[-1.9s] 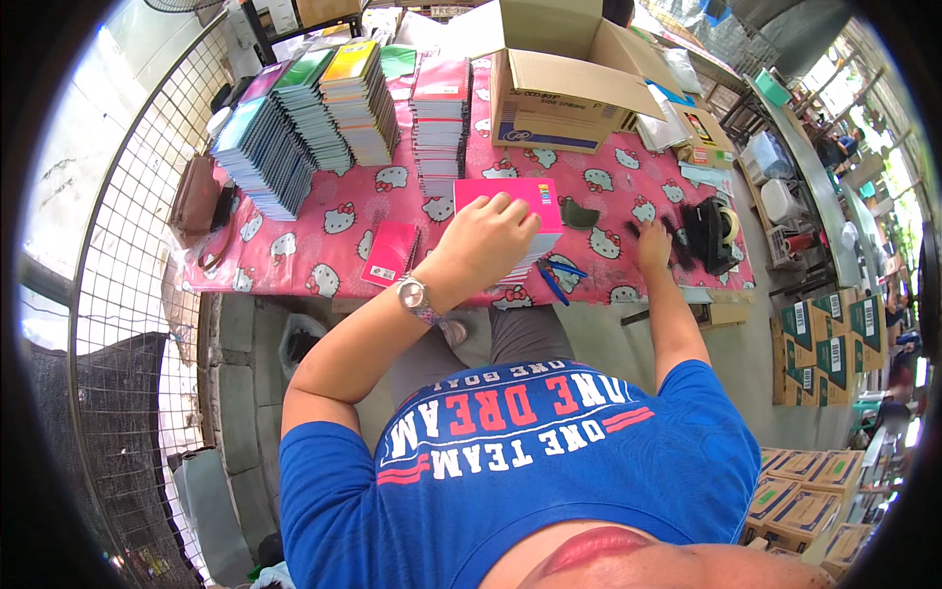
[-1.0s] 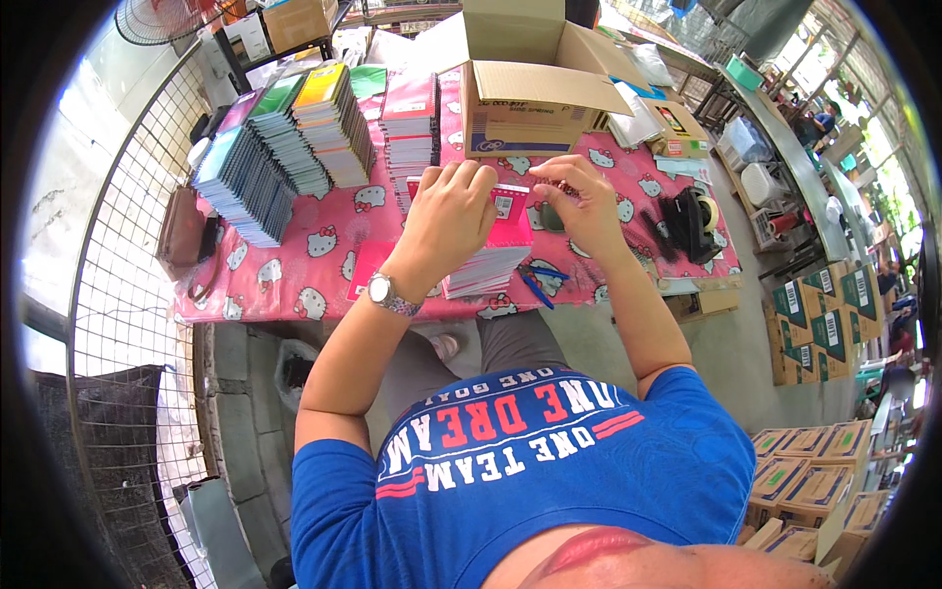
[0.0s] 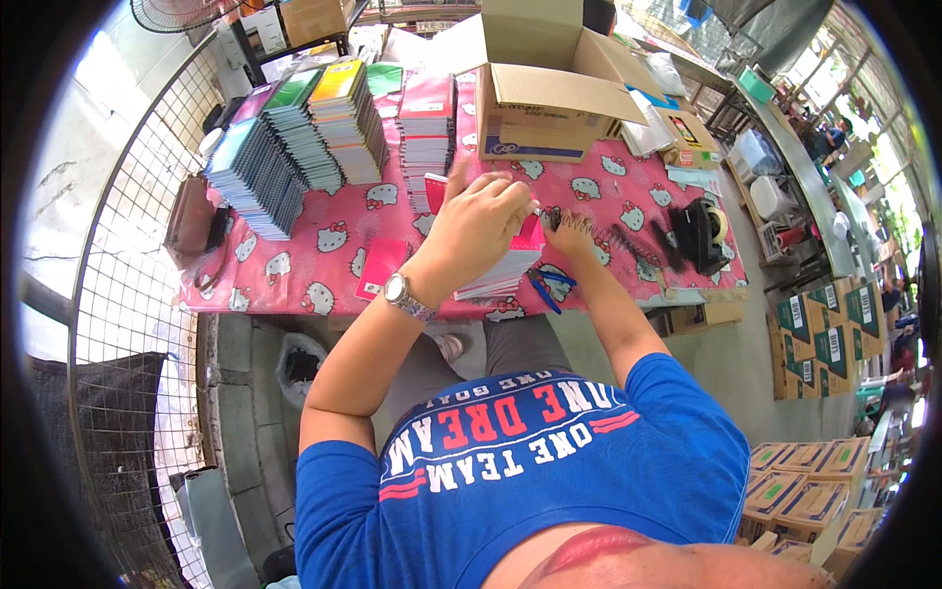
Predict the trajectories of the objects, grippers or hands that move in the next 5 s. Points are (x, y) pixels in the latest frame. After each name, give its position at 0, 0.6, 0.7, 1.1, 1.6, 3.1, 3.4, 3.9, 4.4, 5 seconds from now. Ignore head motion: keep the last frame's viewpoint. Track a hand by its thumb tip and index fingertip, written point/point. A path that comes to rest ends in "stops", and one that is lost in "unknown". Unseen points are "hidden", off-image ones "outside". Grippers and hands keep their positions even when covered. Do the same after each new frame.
blue-handled pliers: (546, 284) (546, 284) (546, 284) (546, 284) (546, 284) (483, 223) (482, 247) (535, 277) (543, 288) (543, 288)
dark green rubber pad: (552, 219) (567, 176) (584, 169) (567, 161) (515, 167) hidden hidden (548, 227) stops
pink notebook: (486, 215) (503, 226) (498, 226) (492, 224) (496, 226) (496, 202) (479, 185) (379, 271) stops
pink notebook: hidden hidden hidden hidden hidden hidden (476, 227) (476, 227) (483, 224) (484, 209)
black spiral coil: (580, 225) (567, 216) (565, 211) (543, 196) (523, 194) (503, 161) (501, 153) (402, 278) (397, 280) hidden
black spiral coil: hidden hidden hidden hidden hidden hidden hidden (624, 244) (600, 197) (564, 195)
left hand: (530, 217)/(522, 194) (512, 215)/(499, 186) (505, 213)/(494, 184) (477, 204)/(466, 179) (483, 199)/(473, 171) (466, 187)/(465, 175) (445, 185)/(449, 164) (353, 281)/(347, 276) (504, 258)/(507, 246) (518, 192)/(507, 178)
right hand: (547, 213)/(570, 200) (572, 198)/(538, 184) (583, 190)/(543, 179) (573, 176)/(529, 173) (532, 165)/(498, 165) (494, 230)/(499, 188) (495, 233)/(480, 208) (534, 275)/(545, 259) (588, 215)/(590, 190) (549, 193)/(540, 178)

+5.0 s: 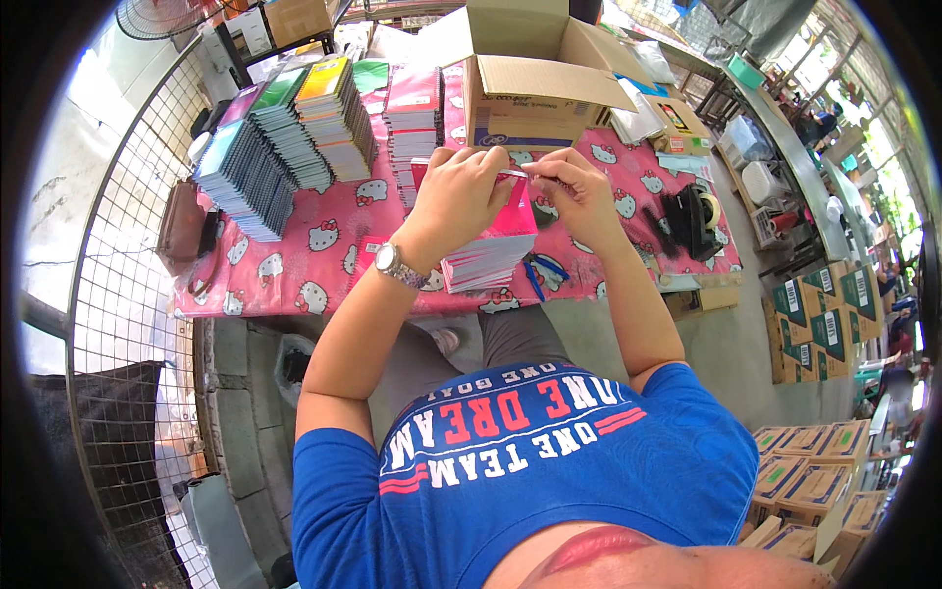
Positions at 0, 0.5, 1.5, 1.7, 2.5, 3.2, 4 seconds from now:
dark green rubber pad: (543, 212) (543, 212) hidden hidden (561, 151) (554, 229) (554, 229)
pink notebook: (477, 199) (487, 201) (477, 202) (494, 199) stops
black spiral coil: (556, 183) (557, 187) (548, 208) (585, 210) (579, 202) (586, 192) (553, 177)
left hand: (510, 181)/(499, 167) (525, 186)/(515, 172) (496, 200)/(517, 183) (487, 197)/(494, 170) (483, 188)/(473, 161) (490, 187)/(469, 162) (494, 184)/(468, 165)
right hand: (541, 181)/(532, 167) (546, 189)/(533, 167) (529, 204)/(541, 197) (530, 195)/(536, 183) (580, 157)/(525, 150) (538, 153)/(533, 173) (522, 180)/(531, 170)

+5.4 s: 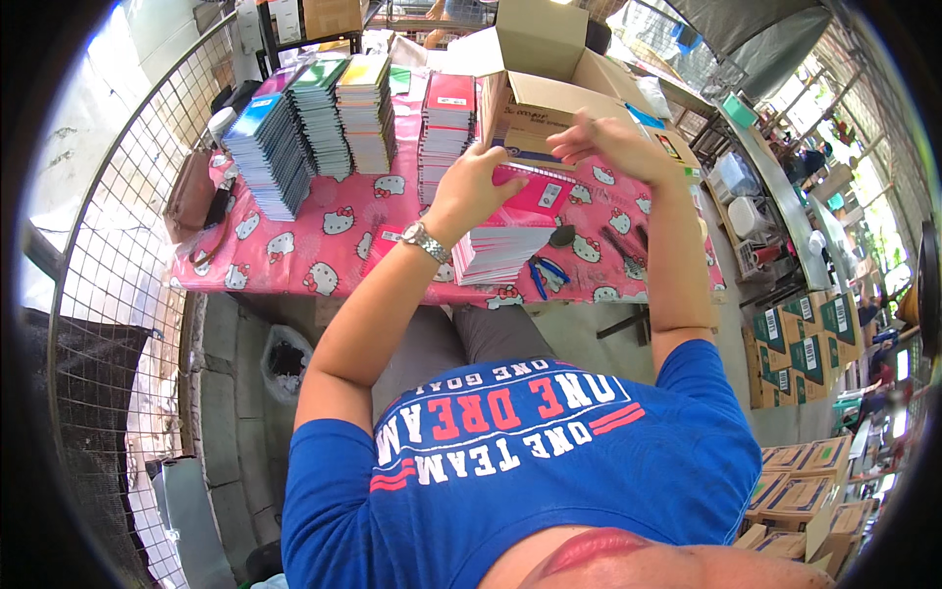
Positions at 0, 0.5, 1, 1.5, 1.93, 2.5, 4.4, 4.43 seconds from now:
blue-handled pliers: (545, 274) (545, 274) (545, 274) (545, 274) (545, 274) (545, 274) (510, 198) (508, 201)
dark green rubber pad: (561, 236) (561, 226) (561, 230) (561, 230) (563, 203) (565, 146) hidden hidden
pink notebook: (518, 197) (533, 193) (516, 194) (506, 195) (507, 196) (520, 198) (521, 178) (518, 174)
black spiral coil: (567, 180) (582, 182) (548, 172) (564, 185) (562, 195) (563, 200) (524, 152) (521, 151)
left hand: (524, 183)/(508, 159) (515, 179)/(500, 153) (510, 177)/(493, 161) (504, 179)/(486, 166) (504, 182)/(484, 166) (520, 189)/(507, 166) (486, 175)/(489, 159) (486, 175)/(488, 159)
right hand: (564, 118)/(555, 158) (547, 218)/(563, 218) (533, 177)/(543, 168) (547, 149)/(536, 161) (533, 211)/(536, 201) (565, 166)/(528, 150) (517, 232)/(517, 183) (516, 233)/(516, 188)

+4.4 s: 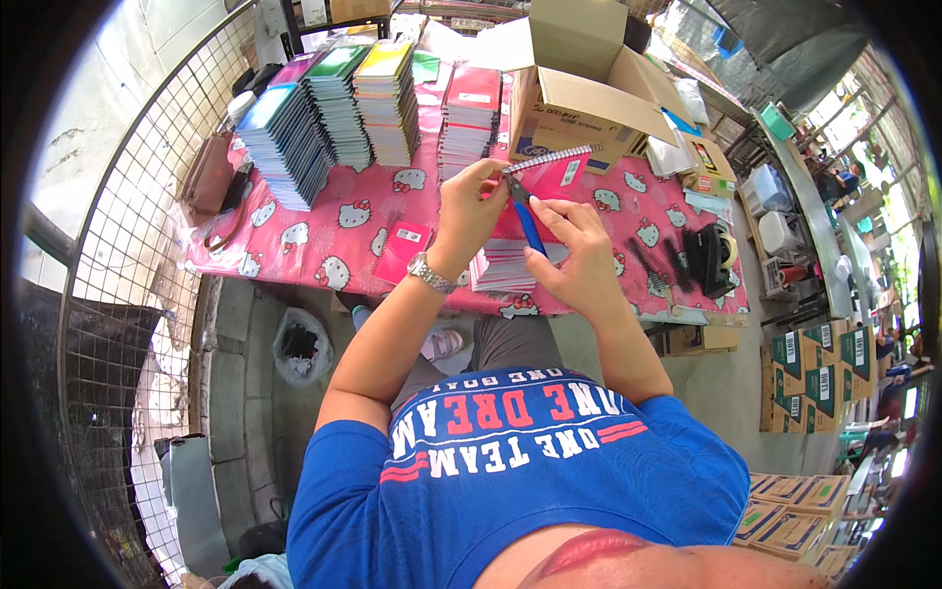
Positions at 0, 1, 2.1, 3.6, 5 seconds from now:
blue-handled pliers: (525, 218) (569, 283) (569, 283) (569, 283) (557, 289)
dark green rubber pad: hidden (580, 232) (580, 232) (608, 180) (592, 233)
pink notebook: (542, 184) (419, 244) stops
pink notebook: hidden (523, 222) (529, 210) (539, 211) (549, 202)
black spiral coil: (548, 158) (436, 259) hidden hidden hidden
black spiral coil: hidden (639, 252) (602, 210) (602, 211) (563, 165)
left hand: (507, 181)/(511, 163) (409, 205)/(407, 182) (564, 200)/(557, 183) (541, 188)/(535, 162) (541, 176)/(529, 170)
right hand: (534, 250)/(537, 200) (637, 256)/(645, 248) (602, 211)/(587, 193) (614, 189)/(575, 170) (544, 301)/(565, 272)

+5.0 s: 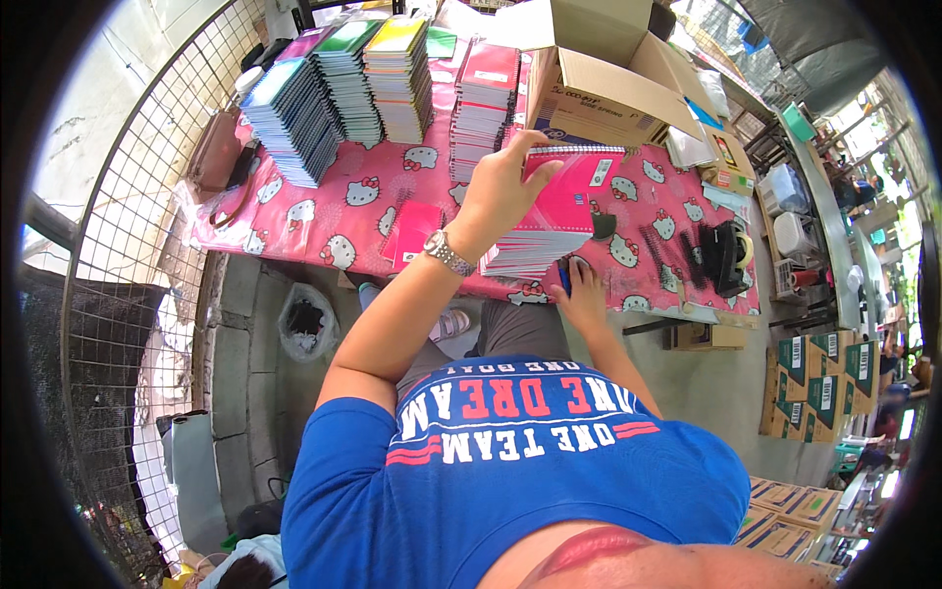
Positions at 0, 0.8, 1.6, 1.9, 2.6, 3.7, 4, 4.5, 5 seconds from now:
blue-handled pliers: (565, 275) (557, 226) (588, 267) stops
dark green rubber pad: (602, 224) (602, 224) (602, 224) (602, 224) (602, 224) (589, 215) (612, 159) (621, 180) (629, 161)
pink notebook: (559, 188) (566, 161) (450, 209) (414, 226) stops
black spiral coil: (575, 150) (578, 147) (471, 212) (439, 234) hidden hidden hidden hidden hidden
black spiral coil: hidden (656, 240) (647, 238) (661, 208) (614, 194) (625, 240) (649, 221) (635, 223) (622, 196)
left hand: (551, 161)/(539, 153) (527, 182)/(536, 157) (519, 212)/(521, 189) (549, 229)/(550, 219) (570, 183)/(558, 166) (567, 190)/(560, 157) (577, 196)/(566, 162) (564, 197)/(562, 165) (550, 181)/(545, 152)
right hand: (551, 287)/(573, 258) (565, 229)/(546, 210) (648, 245)/(656, 239) (661, 212)/(658, 198) (608, 193)/(599, 177) (583, 221)/(593, 210) (650, 174)/(637, 149) (639, 204)/(630, 179) (642, 160)/(627, 158)

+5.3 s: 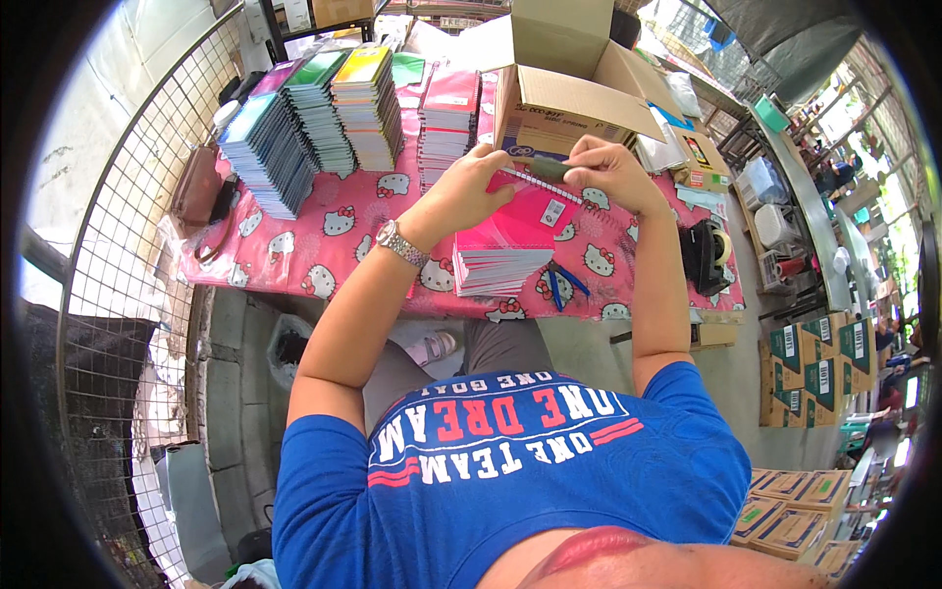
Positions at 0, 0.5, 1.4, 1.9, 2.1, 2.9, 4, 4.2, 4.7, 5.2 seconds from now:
blue-handled pliers: (561, 281) (561, 281) (574, 282) (509, 221) (525, 240) (564, 281) stops
dark green rubber pad: (548, 169) (554, 160) (566, 223) (566, 223) (566, 223) (566, 223) (566, 223) (566, 223) (562, 202) (559, 191)
pink notebook: (520, 214) (520, 215) (517, 206) (522, 196) (526, 164) (407, 241) stops
black spiral coil: (574, 200) (561, 197) (532, 164) (529, 165) (532, 155) (417, 265) hidden hidden hidden hidden
black spiral coil: hidden hidden hidden hidden (637, 254) (634, 253) (579, 209) (582, 211) (576, 224) (600, 219)
left hand: (515, 191)/(507, 169) (508, 191)/(504, 164) (499, 180)/(494, 172) (492, 188)/(493, 176) (483, 191)/(489, 171) (422, 200)/(420, 182) (532, 204)/(528, 191) (536, 202)/(535, 189) (542, 219)/(540, 201) (515, 206)/(501, 181)
right hand: (586, 167)/(573, 170) (561, 170)/(560, 166) (565, 291)/(580, 272) (514, 243)/(525, 195) (540, 247)/(513, 220) (630, 260)/(637, 254) (570, 213)/(558, 198) (573, 213)/(561, 195) (568, 184)/(557, 172) (556, 187)/(560, 188)

